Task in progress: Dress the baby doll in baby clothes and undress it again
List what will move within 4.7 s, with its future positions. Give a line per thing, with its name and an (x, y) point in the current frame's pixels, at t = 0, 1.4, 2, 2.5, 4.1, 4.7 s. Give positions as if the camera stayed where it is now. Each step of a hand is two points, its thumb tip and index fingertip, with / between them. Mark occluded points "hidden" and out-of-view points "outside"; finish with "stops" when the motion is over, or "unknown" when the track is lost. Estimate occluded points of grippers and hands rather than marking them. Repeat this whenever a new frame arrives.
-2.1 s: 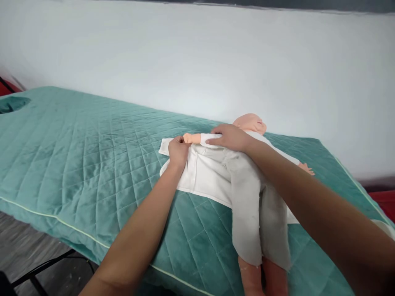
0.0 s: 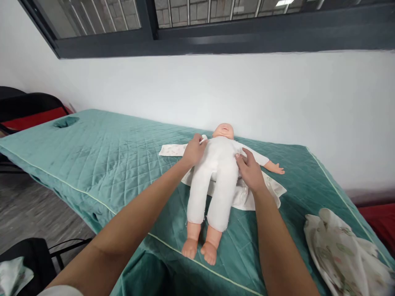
baby doll with white cloth body: (219, 163) hidden (210, 163) (209, 163) hidden (211, 164)
white patterned baby shirt: (238, 183) (218, 150) (231, 177) (228, 179) (221, 162) (218, 163)
right hand: (237, 154)/(242, 148) (226, 162)/(222, 150) (245, 161)/(239, 165) (247, 171)/(253, 172) (244, 159)/(243, 146) (233, 167)/(230, 154)

